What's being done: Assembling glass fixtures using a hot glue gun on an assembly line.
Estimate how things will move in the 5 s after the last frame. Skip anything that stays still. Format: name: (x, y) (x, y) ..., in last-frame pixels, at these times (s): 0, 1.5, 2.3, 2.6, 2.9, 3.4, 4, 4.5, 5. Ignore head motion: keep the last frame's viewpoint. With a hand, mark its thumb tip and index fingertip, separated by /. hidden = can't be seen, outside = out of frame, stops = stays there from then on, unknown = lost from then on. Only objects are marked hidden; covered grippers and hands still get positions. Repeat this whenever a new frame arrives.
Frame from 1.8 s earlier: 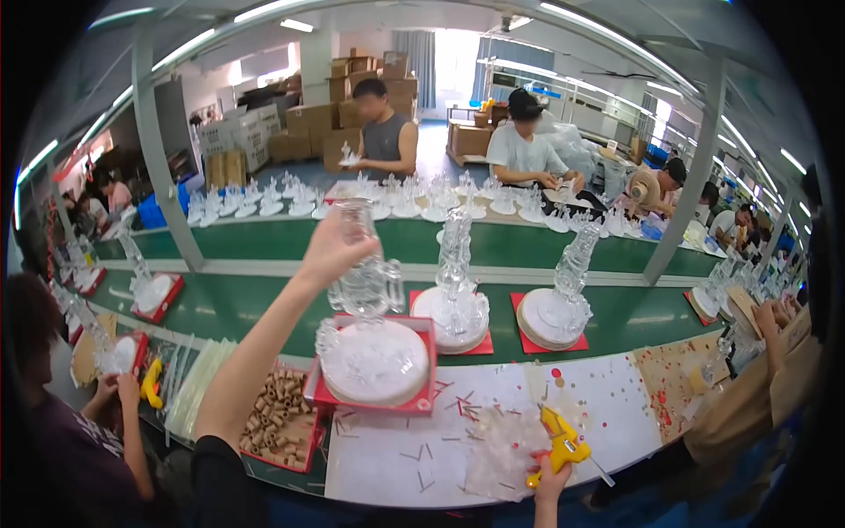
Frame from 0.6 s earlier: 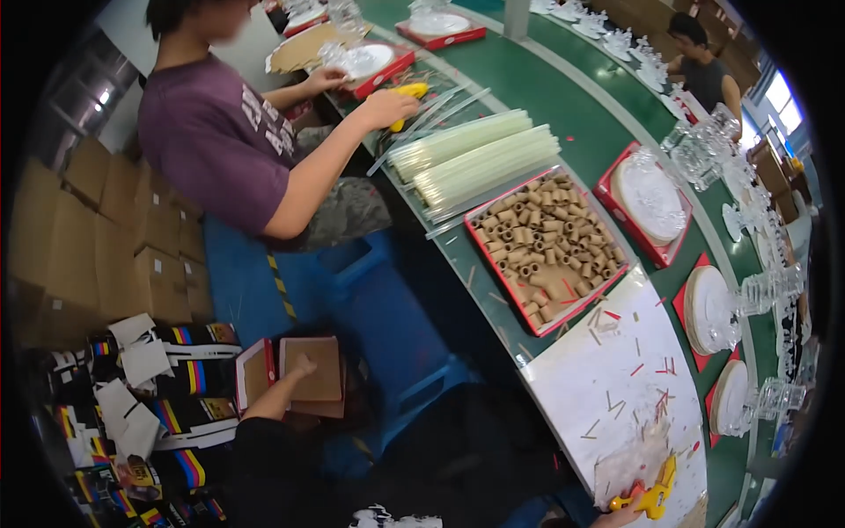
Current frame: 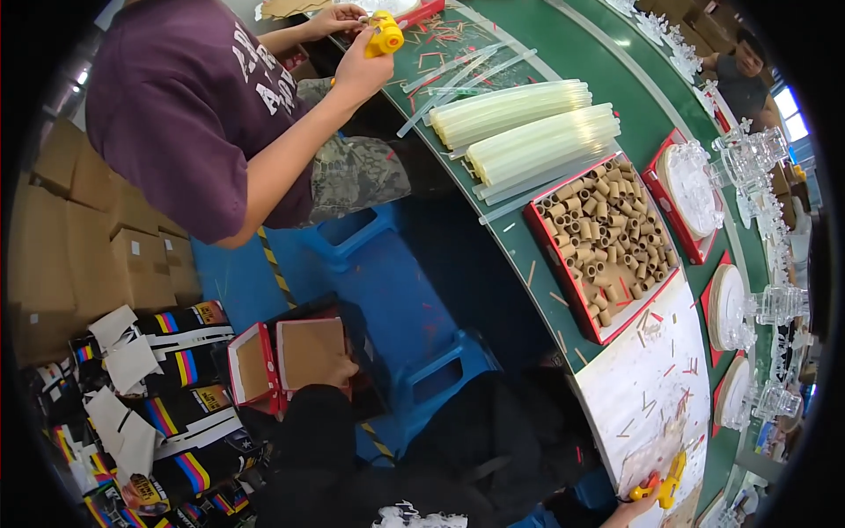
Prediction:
yellow hot glue gun: (671, 480) (644, 485) (644, 440) (649, 441) (653, 445) (658, 478) (635, 481) (629, 490) (607, 489)
red cardboard tray: (312, 354) (693, 441) (651, 437) stops
left hand: (351, 361)/(346, 356) (661, 383)/(669, 387) (614, 408)/(619, 412) (616, 409)/(622, 413) (617, 409)/(623, 414) (617, 406)/(623, 412) stops
right hand: (661, 482)/(660, 473) (634, 483)/(638, 479) (622, 450)/(634, 434) (626, 451)/(634, 439) (632, 457)/(638, 445) (640, 481)/(640, 480) (614, 491)/(617, 484) (616, 498)/(621, 483) (588, 505)/(586, 497)

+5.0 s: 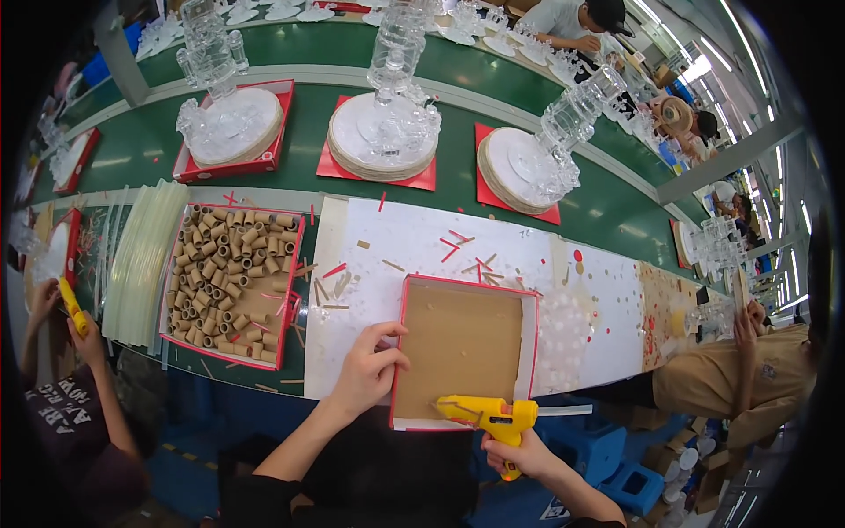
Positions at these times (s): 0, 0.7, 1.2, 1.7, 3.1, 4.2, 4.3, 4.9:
yellow hot glue gun: (496, 416) (549, 423) (580, 412) (588, 315) (590, 314) (576, 315) stops
red cardboard tray: (463, 355) (465, 358) (455, 355) (419, 318) stops
glass fixture on round base: (389, 103) (389, 103) (389, 103) (389, 103) (429, 281) (432, 281) (437, 276) (459, 284)
left hand: (392, 362)/(405, 365) (390, 363)/(404, 367) (374, 357)/(386, 363) (357, 189)/(331, 140) (407, 281)/(403, 268) (379, 276)/(396, 253) (379, 276)/(390, 259) (411, 289)/(414, 272)
right hand: (486, 450)/(483, 440) (531, 454)/(533, 442) (548, 438)/(550, 421) (574, 323)/(567, 320) (572, 324)/(566, 325) (590, 330)/(590, 333) (595, 319)/(599, 310) (454, 279)/(450, 263)

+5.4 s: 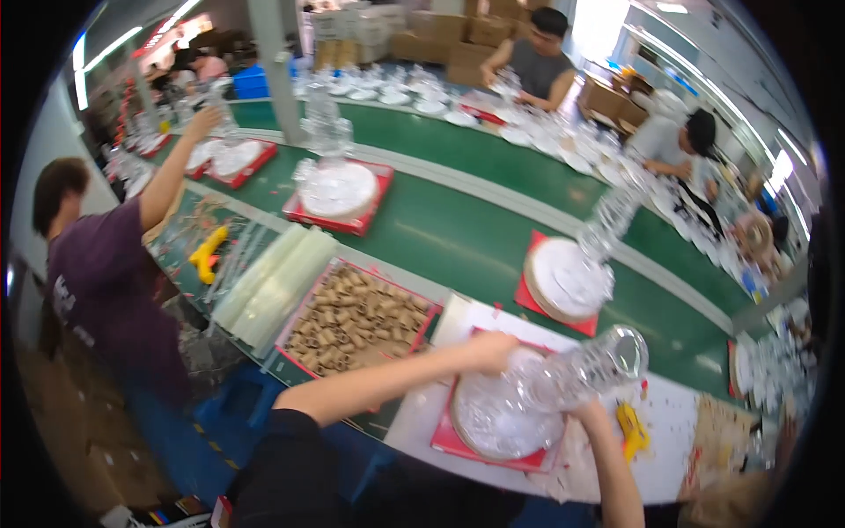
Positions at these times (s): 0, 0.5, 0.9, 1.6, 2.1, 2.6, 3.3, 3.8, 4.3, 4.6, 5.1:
yellow hot glue gun: (631, 430) (631, 430) (631, 430) (631, 430) (631, 430) (636, 434) (594, 493) (566, 508) (571, 503) (567, 509) (578, 499)
red cardboard tray: (502, 407) (504, 406) (511, 403) (469, 490) (510, 378) stops
glass fixture on round base: (531, 393) (532, 391) (544, 392) (514, 518) (545, 359) (546, 352) stops
small cardboard tube: hidden hidden hidden hidden hidden hidden (471, 441) (493, 461) stops
left hand: (503, 365)/(506, 353) (435, 455)/(451, 437) (449, 468)/(468, 450) (436, 433)/(476, 444) (390, 383)/(399, 367) (376, 384)/(393, 370) (466, 451)/(479, 434) (486, 470)/(495, 451) (486, 472)/(496, 455) (485, 471)/(496, 456) (486, 465)/(496, 449)
right hand: (548, 393)/(552, 382) (534, 481)/(539, 465) (587, 460)/(596, 442) outside/(720, 484) (604, 336)/(630, 296) (632, 447)/(640, 452) (588, 520)/(583, 483) outside/(554, 502) outside/(557, 496) outside/(557, 498) (559, 522)/(565, 490)

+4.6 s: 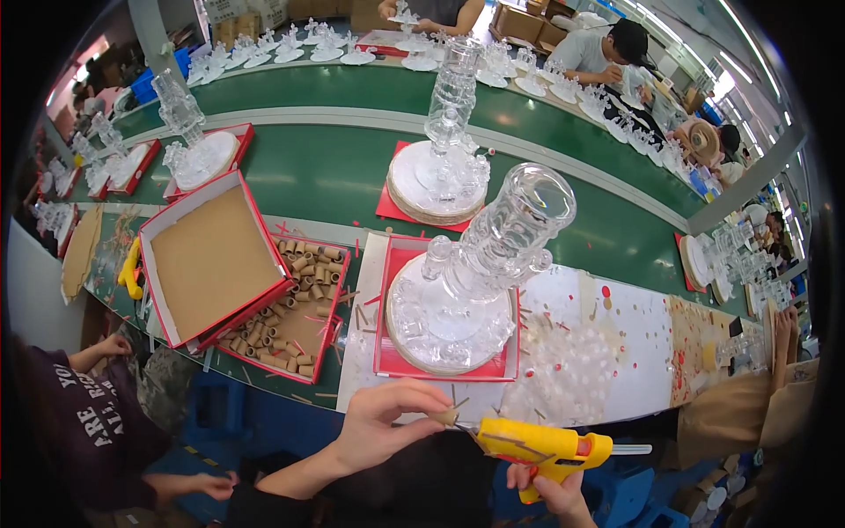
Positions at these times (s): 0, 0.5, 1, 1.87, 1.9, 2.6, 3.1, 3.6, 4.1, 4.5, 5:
yellow hot glue gun: (547, 450) (557, 436) (591, 366) (591, 366) (591, 366) (591, 366) (591, 366) (591, 366) (585, 370) (573, 422) (557, 422)
small cardboard tube: (444, 417) (442, 411) (463, 413) (552, 400) (550, 395) (511, 386) (501, 388) (500, 388) (491, 387) stops
small white-tipped stick: hidden hidden hidden (520, 375) (519, 375) (502, 381) (493, 387) (491, 387) (482, 386) stops
left hand: (437, 427)/(442, 408) (437, 419)/(440, 400) (458, 420)/(467, 402) (514, 382)/(520, 367) (513, 382)/(520, 367) (488, 394)/(497, 376) (488, 395)/(494, 377) (485, 393)/(494, 377) (474, 393)/(484, 376) (469, 392)/(479, 374) (466, 393)/(478, 375)
right hand: (536, 478)/(533, 438) (541, 466)/(539, 428) (600, 403)/(602, 394) (558, 404)/(552, 395) (555, 400)/(551, 390) (515, 391)/(513, 379) (505, 397)/(509, 383) (510, 396)/(515, 382) (586, 390)/(586, 388) (563, 447)/(555, 417) (548, 450)/(541, 434)

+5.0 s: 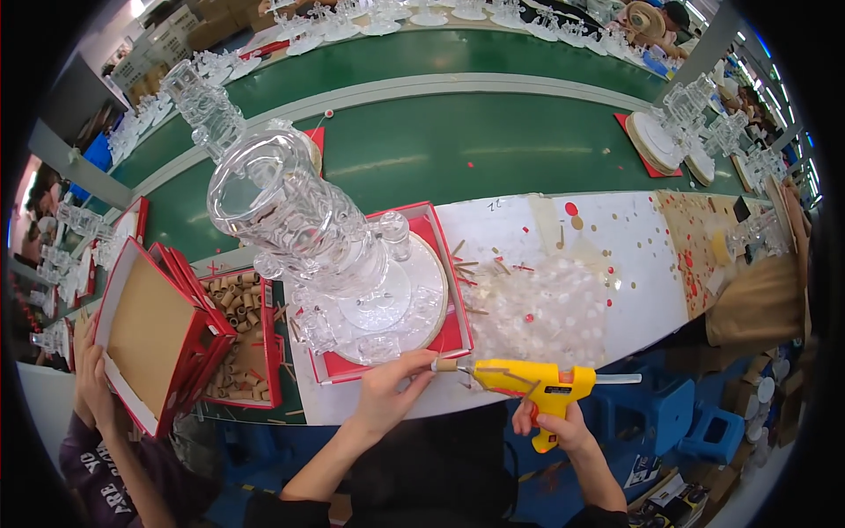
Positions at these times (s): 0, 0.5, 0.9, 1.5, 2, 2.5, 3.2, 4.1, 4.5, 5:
yellow hot glue gun: (541, 385) (542, 386) (544, 387) (563, 385) (562, 381) (553, 354) (585, 301) (599, 281) (644, 359) (454, 319)
red cardboard tray: (384, 297) (384, 297) (384, 297) (384, 297) (384, 297) (384, 297) (348, 211) (234, 203) stops
glass fixture on round base: (343, 257) (343, 257) (343, 257) (343, 257) (343, 257) (343, 257) (358, 132) (218, 162) stops
small cardboard tube: (446, 364) (446, 365) (448, 364) (463, 346) (455, 341) hidden hidden hidden hidden hidden
small white-tipped stick: (434, 366) (434, 367) (437, 365) (452, 349) hidden hidden hidden hidden hidden hidden
red cardboard tray: hidden hidden hidden hidden hidden hidden (139, 358) (137, 356) (418, 335) (411, 354)
left hand: (427, 375)/(431, 355) (429, 376)/(431, 357) (432, 376)/(434, 357) (448, 360)/(449, 342) (447, 350)/(446, 346) (447, 350)/(449, 347) (423, 11)/outside (169, 416)/(165, 406) (402, 426)/(409, 413) (383, 378)/(372, 355)
right hand: (537, 421)/(526, 401) (536, 417)/(528, 408) (535, 421)/(529, 411) (550, 417)/(546, 406) (551, 413)/(545, 400) (541, 388)/(539, 373) (559, 324)/(564, 306) (597, 310)/(581, 291) (589, 394)/(602, 344) (448, 356)/(449, 336)

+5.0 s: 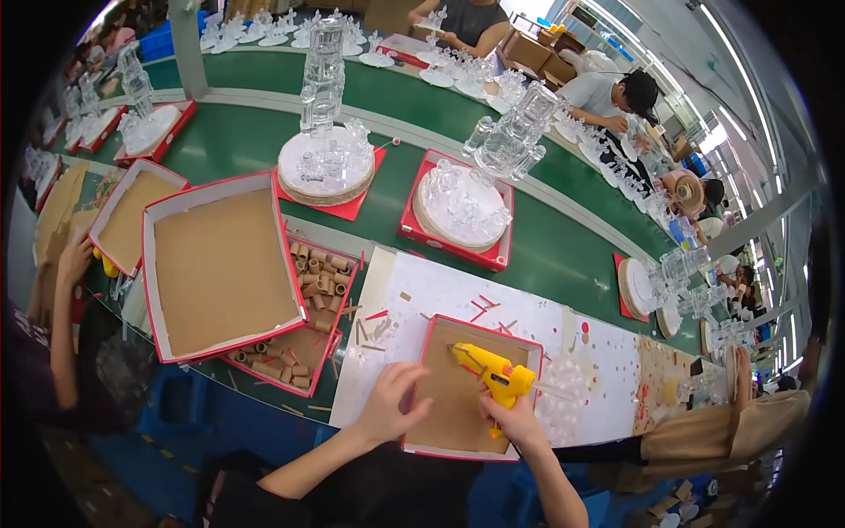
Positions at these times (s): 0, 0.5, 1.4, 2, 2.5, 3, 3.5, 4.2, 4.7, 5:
yellow hot glue gun: (496, 374) (509, 374) (557, 397) (521, 421) (491, 449) (538, 458) (559, 448) (561, 386) (570, 387) (570, 387)
glass fixture on round base: (323, 135) (323, 135) (323, 135) (323, 135) (323, 135) (323, 135) (323, 135) (263, 81) (470, 272) (504, 375)
left hand: (429, 402)/(432, 380) (421, 388)/(424, 363) stops
right hand: (482, 400)/(484, 386) (496, 402)/(499, 389) (539, 417)/(540, 410) (504, 446)/(508, 438) (479, 477)/(478, 464) (522, 484)/(522, 463) (547, 469)/(554, 444) (562, 410)/(566, 401) (571, 405)/(572, 401) (571, 405)/(572, 402)

